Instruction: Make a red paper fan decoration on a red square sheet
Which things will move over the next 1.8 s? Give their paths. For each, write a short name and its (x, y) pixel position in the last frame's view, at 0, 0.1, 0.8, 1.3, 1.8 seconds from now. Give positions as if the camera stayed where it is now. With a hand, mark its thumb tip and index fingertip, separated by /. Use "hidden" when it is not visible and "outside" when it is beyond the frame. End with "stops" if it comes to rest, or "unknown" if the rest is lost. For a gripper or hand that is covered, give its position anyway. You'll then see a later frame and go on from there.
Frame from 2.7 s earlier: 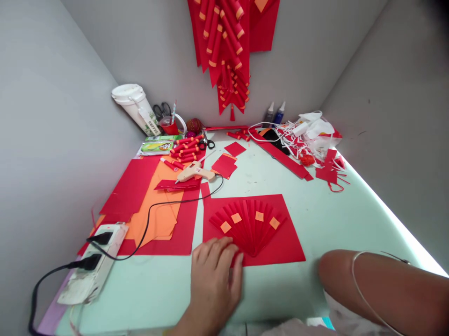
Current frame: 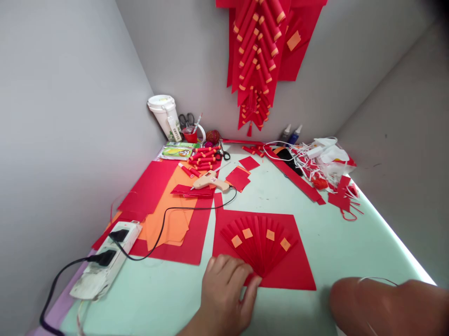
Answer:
left hand: (252, 275)/(256, 275) (252, 276)/(255, 277) (254, 283)/(256, 288) (254, 277)/(255, 274) (252, 272)/(252, 266)

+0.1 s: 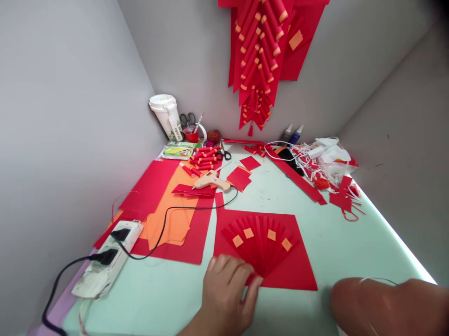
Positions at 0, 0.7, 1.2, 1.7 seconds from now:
left hand: (253, 275)/(256, 276) (255, 282)/(257, 287) (255, 277)/(256, 273) (253, 271)/(252, 265)

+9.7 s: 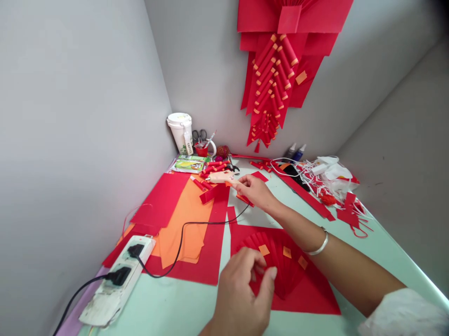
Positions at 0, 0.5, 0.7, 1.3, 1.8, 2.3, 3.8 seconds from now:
cream hot glue gun: (224, 177) (262, 140) (299, 150) (353, 263) (337, 258) (328, 260) (303, 277)
small orange paper square: (255, 258) (255, 258) (255, 258) (255, 258) (255, 258) (257, 262) (263, 267)
left hand: (268, 271)/(266, 277) (238, 267)/(238, 269) (241, 271)/(243, 272) (251, 259)/(250, 256) (252, 259)/(251, 263) (252, 262)/(253, 268) (253, 276)/(263, 276)
right hand: (235, 184)/(239, 184) (271, 161)/(262, 159) (312, 176)/(291, 164) (369, 294)/(329, 273) (336, 280)/(320, 277) (334, 268)/(326, 289) (302, 300)/(299, 306)

